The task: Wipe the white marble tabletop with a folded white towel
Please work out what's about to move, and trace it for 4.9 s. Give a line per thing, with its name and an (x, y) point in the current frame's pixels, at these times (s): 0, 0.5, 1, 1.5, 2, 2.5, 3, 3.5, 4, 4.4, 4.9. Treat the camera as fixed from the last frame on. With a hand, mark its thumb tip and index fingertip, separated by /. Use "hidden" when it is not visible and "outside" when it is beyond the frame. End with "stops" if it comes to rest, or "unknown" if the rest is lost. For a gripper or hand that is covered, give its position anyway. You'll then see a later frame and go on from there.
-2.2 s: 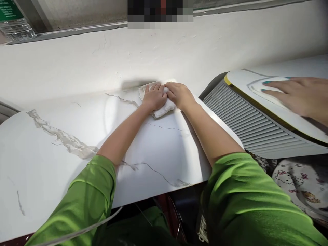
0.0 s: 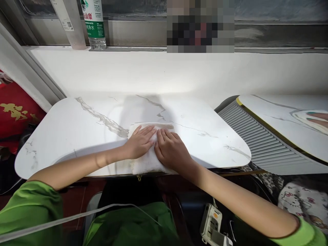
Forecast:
folded white towel: (152, 147) (141, 111) (139, 111) (125, 149) (118, 109) (114, 121) (100, 137) (97, 111) (62, 150) (55, 141) (83, 110)
left hand: (154, 140)/(159, 131) (140, 104)/(142, 100) (137, 105)/(138, 100) (126, 140)/(129, 131) (115, 103)/(120, 101) (113, 113)/(115, 109) (99, 130)/(102, 121) (95, 104)/(101, 101) (58, 141)/(66, 131) (53, 131)/(62, 124) (82, 103)/(86, 100)
right hand: (155, 143)/(156, 131) (143, 105)/(140, 104) (141, 107)/(141, 102) (127, 145)/(128, 131) (118, 105)/(118, 101) (115, 118)/(114, 109) (101, 134)/(100, 123) (96, 108)/(98, 102) (58, 148)/(63, 132) (54, 137)/(56, 129) (83, 105)/(84, 100)

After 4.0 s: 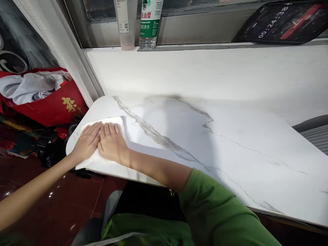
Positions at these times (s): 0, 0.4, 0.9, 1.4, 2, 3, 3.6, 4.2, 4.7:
folded white towel: (100, 143) (94, 133) (118, 106) (126, 129) (144, 127) (180, 161) (183, 116) (193, 137) (222, 161)
left hand: (99, 134)/(104, 125) (94, 124)/(101, 118) (119, 99)/(122, 96) (127, 124)/(129, 117) (144, 120)/(145, 113) (183, 149)/(182, 137) (182, 109)/(185, 109) (196, 129)/(195, 121) (227, 154)/(222, 139)
right hand: (98, 140)/(102, 126) (95, 129)/(96, 122) (119, 102)/(120, 96) (127, 127)/(128, 117) (146, 124)/(143, 118) (184, 153)/(179, 140) (185, 113)/(180, 110) (198, 134)/(191, 122) (227, 158)/(216, 140)

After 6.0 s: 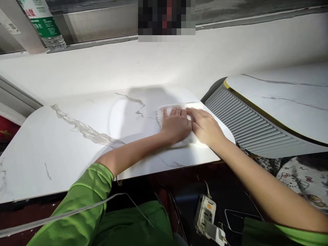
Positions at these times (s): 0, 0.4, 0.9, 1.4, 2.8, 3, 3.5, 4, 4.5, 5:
folded white towel: (186, 124) (168, 99) (162, 106) (146, 148) (116, 151) (112, 146) (109, 107) (95, 130) (32, 171) (50, 126)
left hand: (185, 118)/(184, 110) (168, 92)/(169, 90) (163, 99)/(163, 95) (148, 143)/(151, 131) (114, 145)/(120, 133) (108, 139)/(113, 128) (104, 102)/(109, 97) (92, 125)/(95, 116) (25, 166)/(35, 150) (47, 121)/(52, 114)
right hand: (191, 123)/(181, 112) (171, 93)/(165, 89) (167, 102)/(163, 95) (151, 145)/(148, 132) (115, 149)/(117, 134) (111, 141)/(110, 130) (106, 104)/(108, 98) (95, 128)/(95, 117) (27, 170)/(32, 151) (46, 124)/(50, 115)

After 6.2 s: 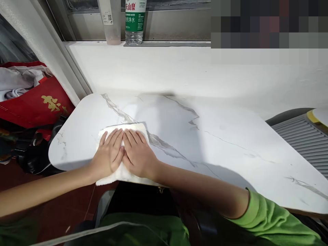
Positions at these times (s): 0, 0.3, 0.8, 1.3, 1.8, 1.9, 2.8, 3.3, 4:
folded white towel: (123, 154) (129, 120) (141, 106) (163, 155) (170, 121) (169, 112) (243, 162) (249, 131) (224, 109)
left hand: (123, 148)/(125, 133) (128, 115)/(130, 108) (138, 99)/(140, 95) (165, 150)/(167, 135) (170, 115)/(170, 107) (169, 106)/(170, 100) (251, 157)/(242, 139) (252, 125)/(248, 115) (229, 103)/(228, 98)
right hand: (122, 152)/(122, 135) (130, 118)/(129, 108) (141, 103)/(139, 97) (166, 156)/(162, 138) (173, 117)/(167, 108) (173, 109)/(166, 102) (252, 160)/(240, 141) (255, 129)/(242, 118) (232, 107)/(223, 100)

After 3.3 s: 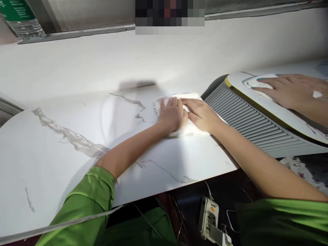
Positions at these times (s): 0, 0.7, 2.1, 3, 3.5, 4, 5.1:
folded white towel: (182, 115) (163, 98) (142, 107) (111, 135) (106, 113) (85, 187) (67, 140)
left hand: (182, 110)/(179, 100) (164, 93)/(164, 87) (140, 101)/(141, 94) (108, 129)/(111, 118) (102, 110)/(106, 102) (83, 181)/(88, 156) (62, 139)/(69, 125)
right hand: (185, 112)/(176, 104) (167, 95)/(161, 90) (143, 102)/(137, 97) (111, 130)/(108, 121) (106, 111)/(103, 105) (86, 186)/(84, 162) (64, 141)/(64, 128)

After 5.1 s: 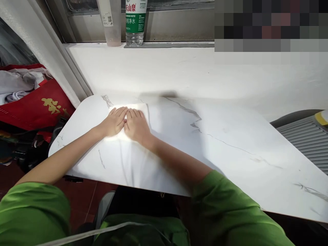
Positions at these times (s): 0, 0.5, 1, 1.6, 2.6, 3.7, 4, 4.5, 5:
folded white towel: (126, 122) (92, 152) (120, 107) (100, 118) (132, 108) (164, 142) (172, 112) (181, 128) (207, 152)
left hand: (125, 120)/(129, 111) (90, 150)/(96, 134) (118, 103)/(123, 98) (99, 116)/(102, 108) (130, 106)/(134, 100) (164, 137)/(164, 124) (172, 108)/(174, 101) (182, 123)/(182, 113) (214, 150)/(210, 134)
right hand: (127, 122)/(126, 112) (90, 153)/(92, 138) (121, 103)/(120, 100) (99, 117)/(102, 108) (134, 106)/(132, 101) (168, 138)/(161, 128) (176, 108)/(170, 104) (186, 124)/(179, 115) (218, 150)/(205, 136)

